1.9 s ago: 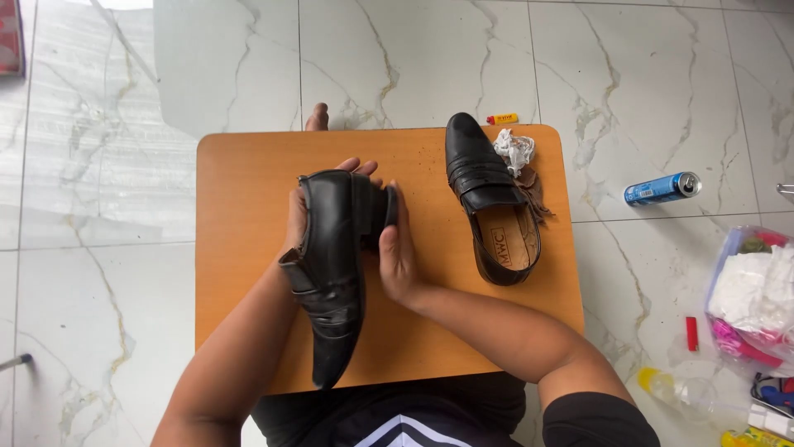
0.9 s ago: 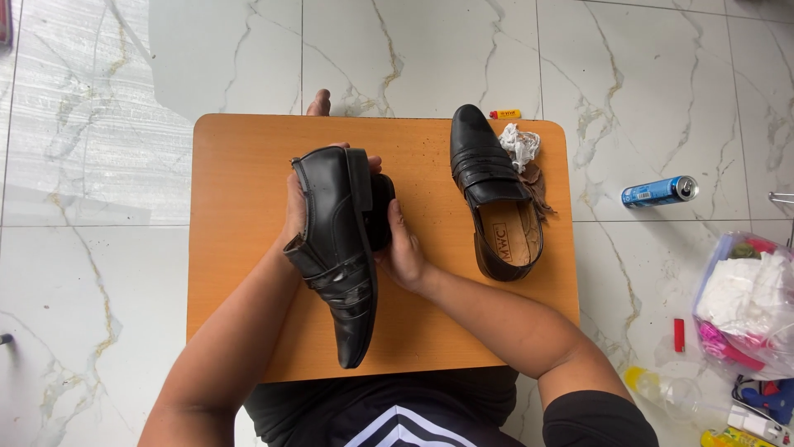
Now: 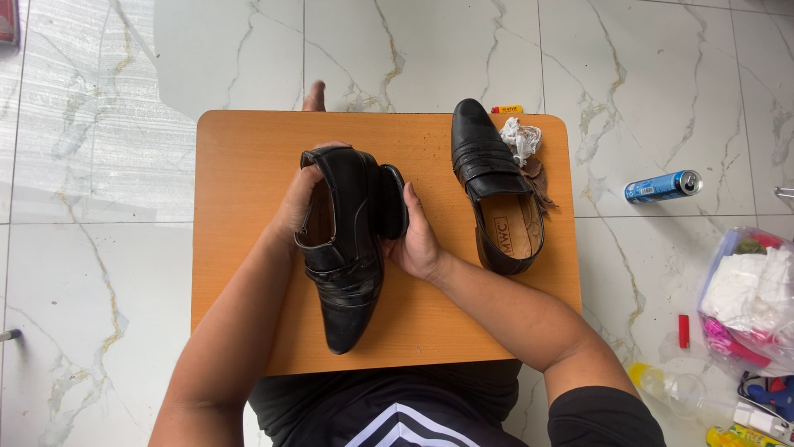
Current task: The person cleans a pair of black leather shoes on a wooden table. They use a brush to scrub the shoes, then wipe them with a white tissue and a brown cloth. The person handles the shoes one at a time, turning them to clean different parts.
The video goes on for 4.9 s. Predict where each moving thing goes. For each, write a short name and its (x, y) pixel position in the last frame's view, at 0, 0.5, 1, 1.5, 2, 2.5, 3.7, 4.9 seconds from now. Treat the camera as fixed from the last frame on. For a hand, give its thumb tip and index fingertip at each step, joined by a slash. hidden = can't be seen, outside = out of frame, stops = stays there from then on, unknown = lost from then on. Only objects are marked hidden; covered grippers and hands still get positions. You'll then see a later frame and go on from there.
black leather shoe: (341, 246) (316, 259) (316, 272) (323, 279) stops
left hand: (330, 150)/(352, 148) (336, 183)/(360, 168) (332, 204)/(364, 183) (345, 205)/(369, 182) (342, 224)/(362, 190) (346, 224)/(357, 196) (346, 218)/(370, 199) (347, 221)/(365, 200)
right hand: (410, 186)/(368, 192) (411, 176)/(375, 214) (398, 205)/(375, 177) (391, 208)/(393, 164) (376, 224)/(401, 192) (387, 198)/(382, 178) (392, 212)/(393, 173) (380, 213)/(375, 181)

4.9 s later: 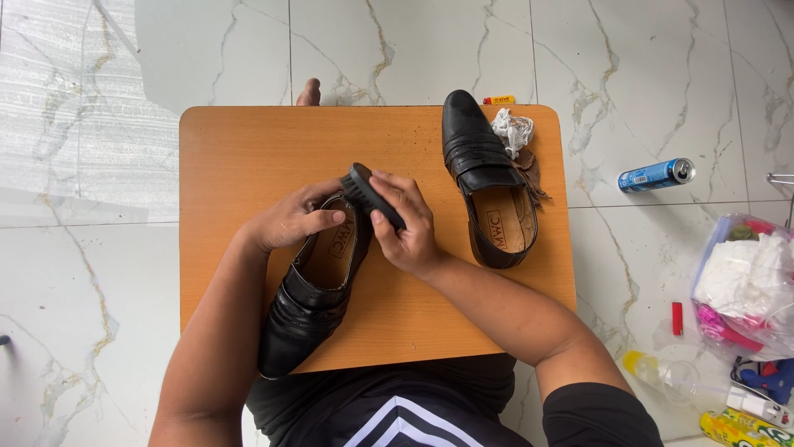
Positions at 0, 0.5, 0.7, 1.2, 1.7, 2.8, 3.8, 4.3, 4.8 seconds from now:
black oval shoe brush: (371, 196) (374, 184) (370, 202) (375, 187) (363, 193) (368, 196) (368, 187) stops
right hand: (372, 208)/(367, 175) (378, 191)/(370, 164) (373, 216)/(368, 182) (376, 195)/(371, 168) (370, 206)/(365, 175) (375, 208)/(368, 178) (374, 199)/(368, 169) (372, 185)/(366, 158) (375, 192)/(369, 164)

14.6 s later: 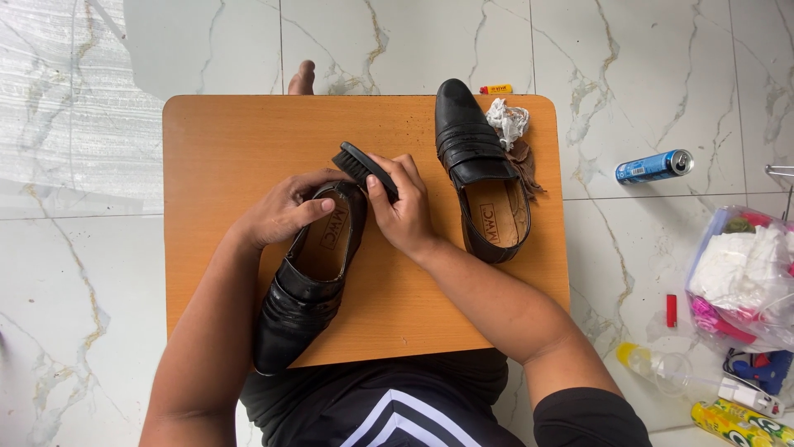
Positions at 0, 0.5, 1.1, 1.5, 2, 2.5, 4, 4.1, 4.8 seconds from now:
black leather shoe: (308, 274) (307, 275) (307, 275) (324, 243) (274, 158) (302, 165) (315, 203) (306, 205) (288, 165)
black oval shoe brush: (365, 170) (361, 171) (360, 175) (358, 185) (349, 186) (375, 156) (408, 145) (380, 172) (315, 259)
left hand: (330, 206)/(351, 182) (332, 203)/(347, 178) (325, 203)/(335, 171) (302, 163)/(319, 129) (191, 107)/(187, 101) (259, 220)/(201, 218) (312, 254)/(270, 196) (301, 247)/(262, 191) (274, 174)/(275, 165)
right hand: (372, 174)/(365, 155) (366, 174)/(360, 156) (367, 180)/(362, 160) (357, 201)/(373, 179) (354, 215)/(370, 207) (371, 188)/(389, 184) (397, 154)/(414, 124) (363, 181)/(378, 148) (313, 284)/(293, 258)

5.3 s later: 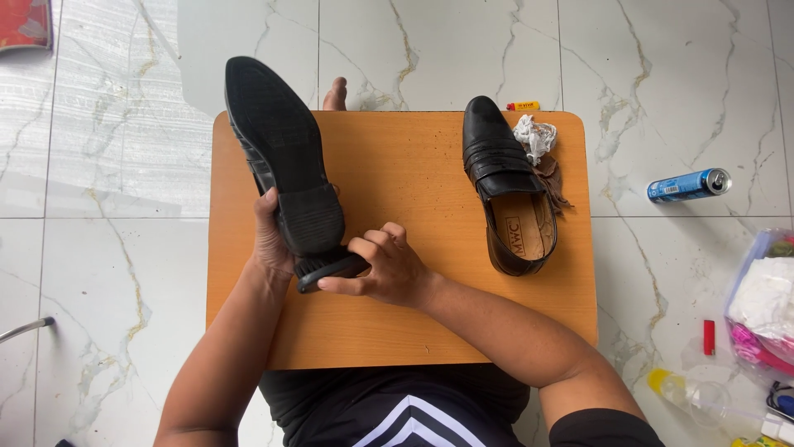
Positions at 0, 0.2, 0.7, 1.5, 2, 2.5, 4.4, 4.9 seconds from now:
black leather shoe: (283, 155) (278, 158) (326, 180) (333, 234) (329, 209) (335, 212) (357, 194) (343, 190)
black oval shoe brush: (330, 269) (334, 269) (384, 214) (421, 177) (415, 176) (374, 204) (455, 272) (455, 272)
crumpled white tissue: (535, 138) (535, 138) (535, 138) (535, 138) (535, 138) (535, 138) (609, 135) (637, 116)
left hand: (268, 188)/(308, 176) (254, 204)/(316, 181) (305, 242)/(335, 208) (312, 279)/(329, 230) (318, 263)/(277, 212) (331, 263)/(299, 206) (355, 241)/(317, 198) (341, 237)/(302, 190)
right hand: (333, 272)/(317, 281) (341, 268)/(346, 263) (361, 236)/(391, 191) (431, 194)/(419, 169) (402, 186)/(422, 153) (363, 221)/(369, 177) (636, 139)/(636, 131) (726, 197)/(770, 158)

